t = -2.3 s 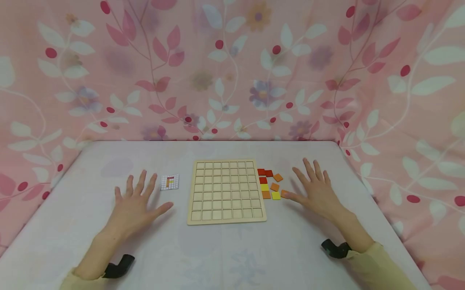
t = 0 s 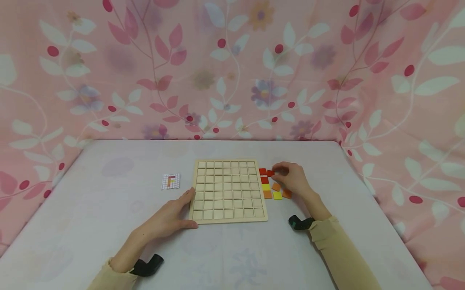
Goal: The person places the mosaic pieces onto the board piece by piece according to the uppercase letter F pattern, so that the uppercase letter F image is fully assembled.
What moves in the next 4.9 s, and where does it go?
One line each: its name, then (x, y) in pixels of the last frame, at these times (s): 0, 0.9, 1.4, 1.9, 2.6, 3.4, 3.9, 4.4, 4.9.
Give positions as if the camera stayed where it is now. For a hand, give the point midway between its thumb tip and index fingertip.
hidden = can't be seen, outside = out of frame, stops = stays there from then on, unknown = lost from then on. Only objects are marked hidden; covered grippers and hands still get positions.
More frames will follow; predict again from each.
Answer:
red square tile: (270, 173) (271, 171) (262, 168) (247, 166) (236, 169) stops
right hand: (270, 173) (272, 172) (263, 168) (247, 166) (235, 168) (235, 169) (235, 170) (239, 167) (267, 162)

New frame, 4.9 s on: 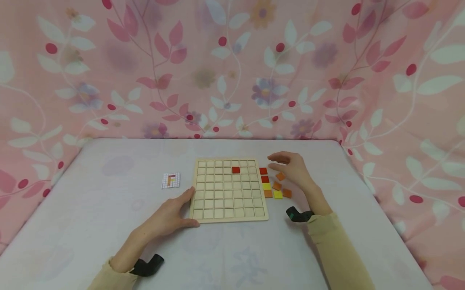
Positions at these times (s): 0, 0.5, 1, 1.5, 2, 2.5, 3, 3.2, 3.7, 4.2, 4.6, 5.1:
red square tile: (264, 171) (264, 171) (264, 171) (263, 171) (263, 171) (263, 171) (264, 169) (262, 168) (256, 168) (240, 167) (231, 168) (227, 169)
right hand: (267, 162) (267, 166) (265, 170) (265, 171) (264, 171) (264, 171) (265, 169) (264, 167) (257, 168) (241, 166) (232, 166) (226, 168)

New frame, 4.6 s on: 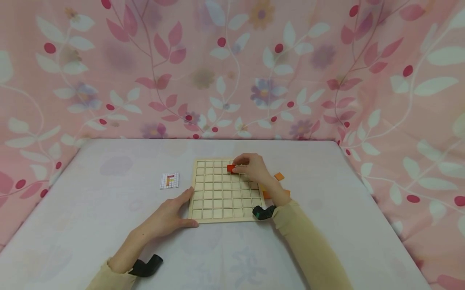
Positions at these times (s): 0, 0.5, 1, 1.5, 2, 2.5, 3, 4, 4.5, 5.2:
right hand: (231, 167) (225, 168) (226, 169) (225, 169) (226, 169) (249, 164) (266, 173) (266, 180) stops

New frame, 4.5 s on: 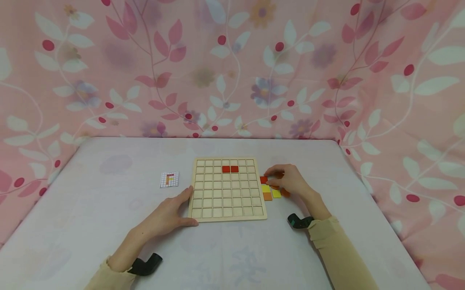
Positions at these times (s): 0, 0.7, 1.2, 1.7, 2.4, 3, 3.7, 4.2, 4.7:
red square tile: (264, 180) (264, 179) (264, 176) (251, 171) (241, 169) (225, 169) (217, 169) stops
right hand: (264, 180) (265, 179) (265, 177) (253, 170) (242, 169) (226, 168) (217, 168) stops

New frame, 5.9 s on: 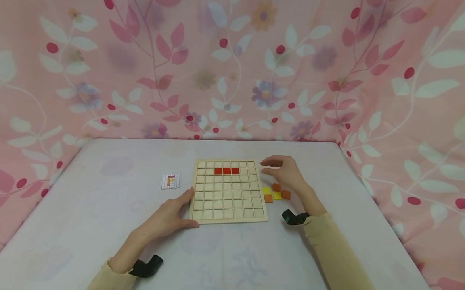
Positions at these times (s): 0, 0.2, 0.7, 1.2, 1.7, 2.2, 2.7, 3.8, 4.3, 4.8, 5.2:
orange square tile: (280, 178) (280, 178) (280, 178) (280, 178) (278, 177) (278, 176) (278, 176) (255, 167) (230, 166) (219, 172) (218, 176)
right hand: (260, 167) (272, 170) (281, 171) (281, 174) (279, 177) (280, 177) (280, 177) (257, 167) (231, 165) (219, 170) (217, 175)

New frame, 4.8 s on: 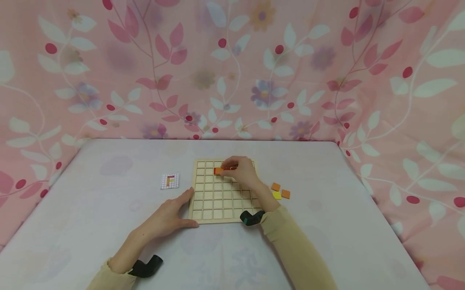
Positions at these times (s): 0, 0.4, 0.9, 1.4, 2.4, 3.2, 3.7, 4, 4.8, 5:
right hand: (219, 170) (217, 175) (217, 177) (217, 178) (219, 175) (269, 174) (281, 184) (282, 189) (286, 186) (286, 185)

